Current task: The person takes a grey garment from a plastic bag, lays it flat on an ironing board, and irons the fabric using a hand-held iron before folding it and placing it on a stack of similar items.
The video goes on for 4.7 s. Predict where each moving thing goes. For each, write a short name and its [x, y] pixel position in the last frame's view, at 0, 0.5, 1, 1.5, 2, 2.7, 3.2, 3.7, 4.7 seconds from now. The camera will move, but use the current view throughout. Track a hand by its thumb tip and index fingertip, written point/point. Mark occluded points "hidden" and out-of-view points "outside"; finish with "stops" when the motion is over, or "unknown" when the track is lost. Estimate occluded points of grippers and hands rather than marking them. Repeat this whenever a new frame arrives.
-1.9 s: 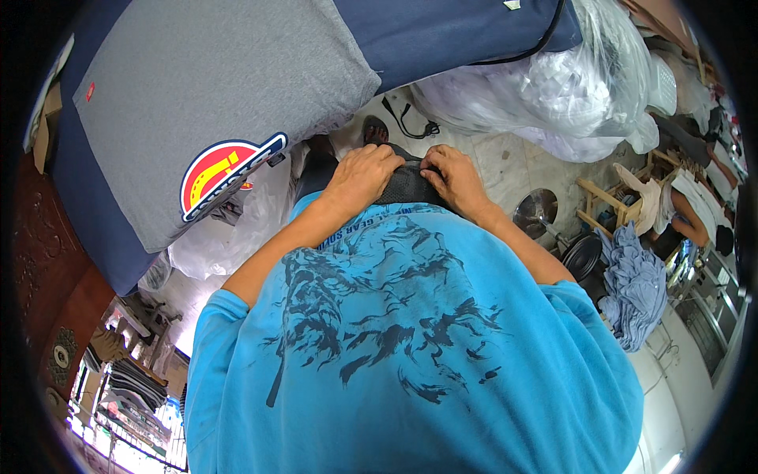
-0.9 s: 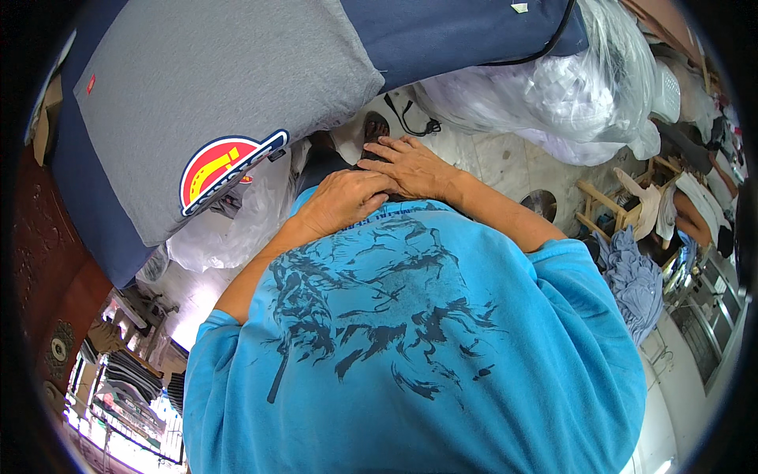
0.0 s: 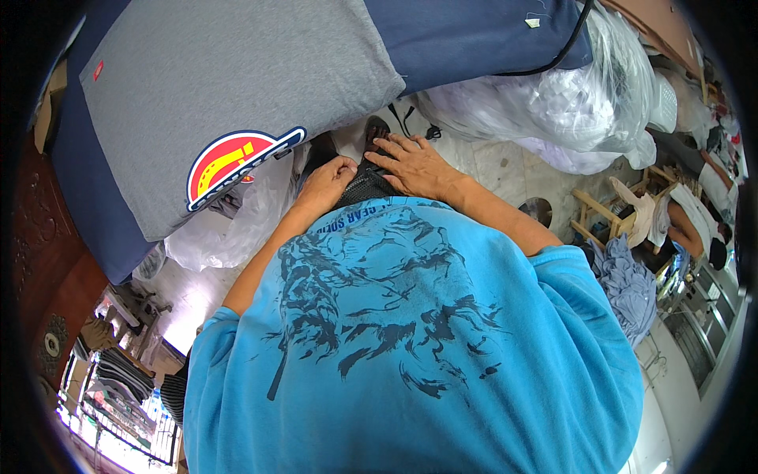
grey Dickies tank top: [227, 88] [227, 88] [227, 88] [227, 88] [227, 88] [227, 88] [227, 88] [227, 88] [201, 77]
left hand: [354, 168]/[353, 167] [363, 173]/[357, 169] [363, 169]/[355, 172] [362, 162]/[351, 168] [391, 149]/[380, 145] [401, 145]/[400, 144] [416, 143]/[414, 143] [359, 167]/[358, 154] [154, 205]/[138, 209]
right hand: [386, 178]/[369, 155] [382, 159]/[358, 152] [404, 148]/[407, 141] [473, 178]/[479, 177] [478, 175]/[487, 178] [459, 157]/[456, 135] [417, 148]/[413, 138] [406, 136]/[401, 126] [389, 52]/[399, 35]

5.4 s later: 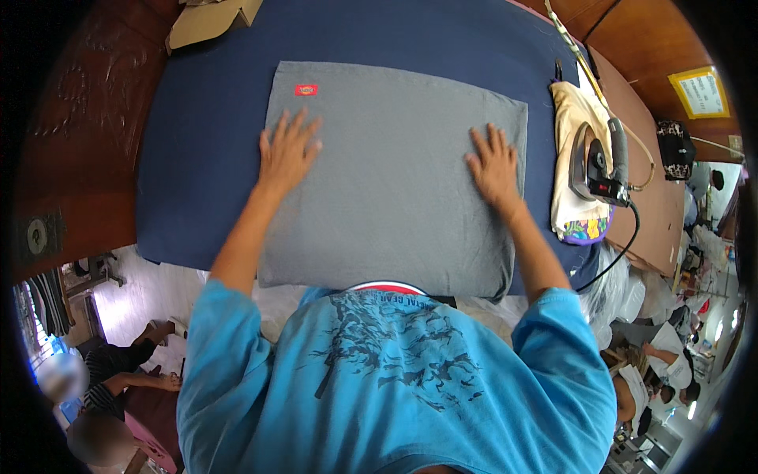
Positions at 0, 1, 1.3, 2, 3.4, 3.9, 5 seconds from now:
grey Dickies tank top: [388, 196] [375, 182] [384, 191] stops
steam iron: [597, 164] [546, 140] [376, 131] [329, 83] [523, 112] [444, 154] [461, 243]
left hand: [313, 144]/[313, 119] [292, 67]/[285, 70] [293, 68]/[282, 70] [236, 72]/[246, 62] [349, 102]/[341, 73] [499, 301]/[518, 280] [501, 300]/[518, 293]
right hand: [470, 156]/[478, 130] [545, 122]/[559, 99] [350, 114]/[373, 93] [284, 58]/[311, 49] [503, 78]/[514, 64] [414, 136]/[428, 112] [437, 247]/[453, 211]

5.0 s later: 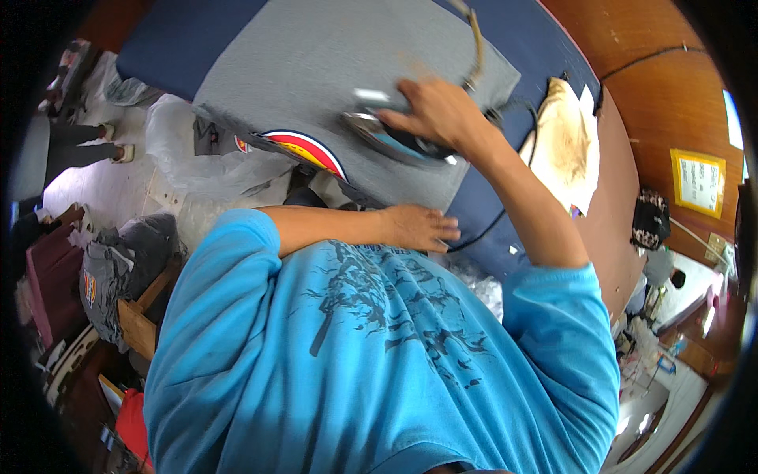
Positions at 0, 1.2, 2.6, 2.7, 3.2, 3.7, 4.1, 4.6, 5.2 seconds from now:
grey Dickies tank top: [343, 89] [386, 105] [353, 98] [359, 96] [351, 100] [357, 97] [360, 100] [352, 111] [360, 116]
steam iron: [405, 136] [257, 73] [478, 156] [480, 128] [376, 4] outside outside outside outside
left hand: [425, 248]/[446, 249] [210, 100]/[216, 107] [195, 102]/[203, 101] [197, 100]/[206, 99] [201, 111]/[212, 107] [208, 116]/[221, 112] [207, 120]/[220, 118] [205, 119]/[219, 119] [193, 118]/[196, 119]
right hand: [379, 116]/[410, 101] [226, 56]/[244, 33] [489, 127]/[506, 129] [489, 96]/[503, 97] outside outside outside outside outside

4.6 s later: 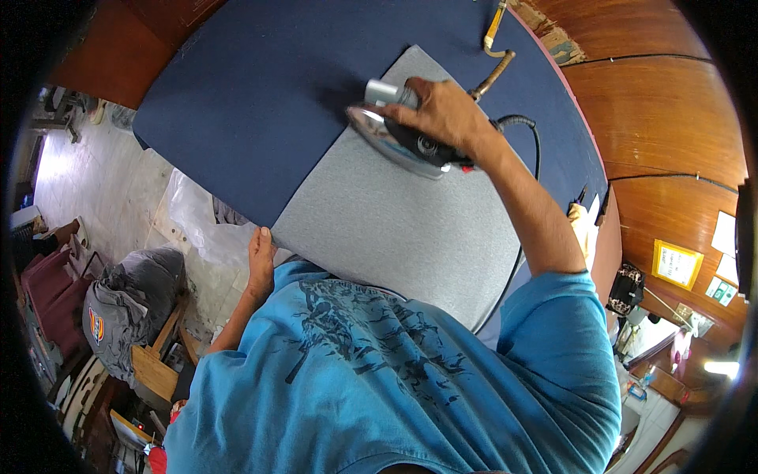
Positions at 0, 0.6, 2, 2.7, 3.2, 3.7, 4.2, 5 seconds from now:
grey Dickies tank top: [397, 211] [403, 215] [403, 215] [403, 215] [403, 215] [403, 215] [399, 188] [487, 309]
steam iron: [411, 139] [409, 139] [560, 220] [512, 285] [546, 293] [522, 311] [543, 345] [569, 316]
left hand: [263, 227]/[276, 224] [252, 229]/[253, 226] [436, 96]/[435, 66] [452, 104]/[463, 83] [533, 212]/[544, 208] [526, 209]/[541, 202] [538, 226]/[538, 219] unknown
right hand: [386, 109]/[409, 100] [383, 113]/[402, 89] [557, 196]/[564, 182] [481, 266]/[494, 265] [551, 270]/[548, 283] [511, 283]/[515, 293] [556, 316]/[562, 317] [505, 250]/[529, 218]

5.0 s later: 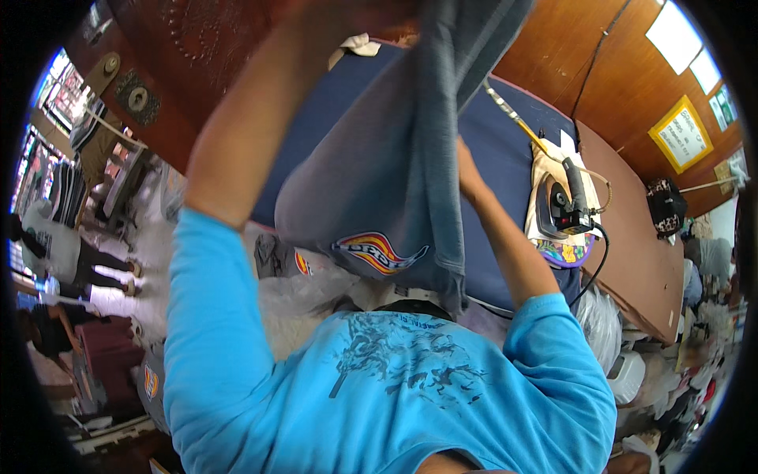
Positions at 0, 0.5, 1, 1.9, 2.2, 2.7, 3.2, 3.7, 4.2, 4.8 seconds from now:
grey Dickies tank top: [391, 166] [350, 120] [378, 145] [403, 169] [403, 169] [403, 169] [403, 169] [403, 169] [403, 169] [406, 153]
right hand: [437, 166]/[444, 139] [584, 111]/[583, 103] [643, 142]/[643, 129] [444, 308]/[437, 288] [463, 306]/[456, 303] [480, 303]/[474, 306] [465, 308]/[460, 313] [462, 231]/[457, 219] [463, 233]/[452, 215] [483, 229]/[493, 224]

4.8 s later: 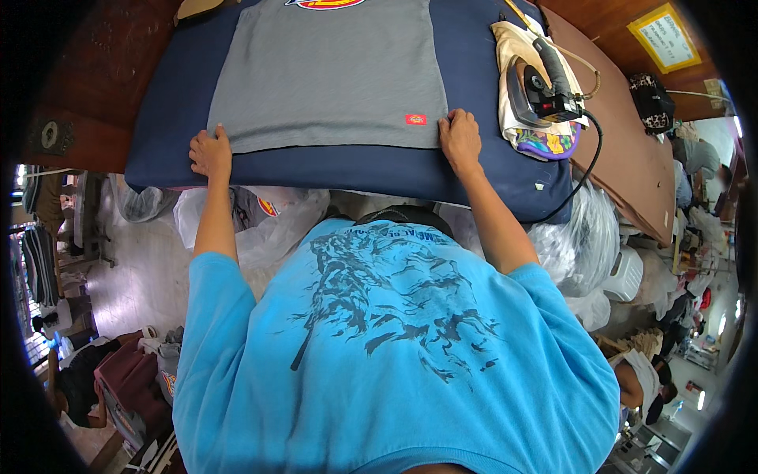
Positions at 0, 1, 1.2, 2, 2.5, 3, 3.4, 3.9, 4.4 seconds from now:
grey Dickies tank top: [329, 57] [326, 98] [329, 100] [336, 117] [329, 114] [324, 95] [291, 47] [304, 27] [316, 27]
left hand: [219, 130]/[201, 132] [222, 183]/[229, 180] [222, 190]/[230, 180] [251, 232]/[241, 235] [214, 140]/[209, 142] [264, 188]/[290, 134] [367, 49]/[397, 37] [300, 22]/[307, 9] [298, 22]/[305, 9]
right hand: [443, 121]/[454, 114] [418, 183]/[430, 152] [451, 157]/[467, 145] [456, 222]/[469, 210] [448, 126]/[458, 124] [442, 157]/[453, 138] [427, 76]/[437, 63] [425, 16]/[428, 22] [440, 13]/[445, 9]

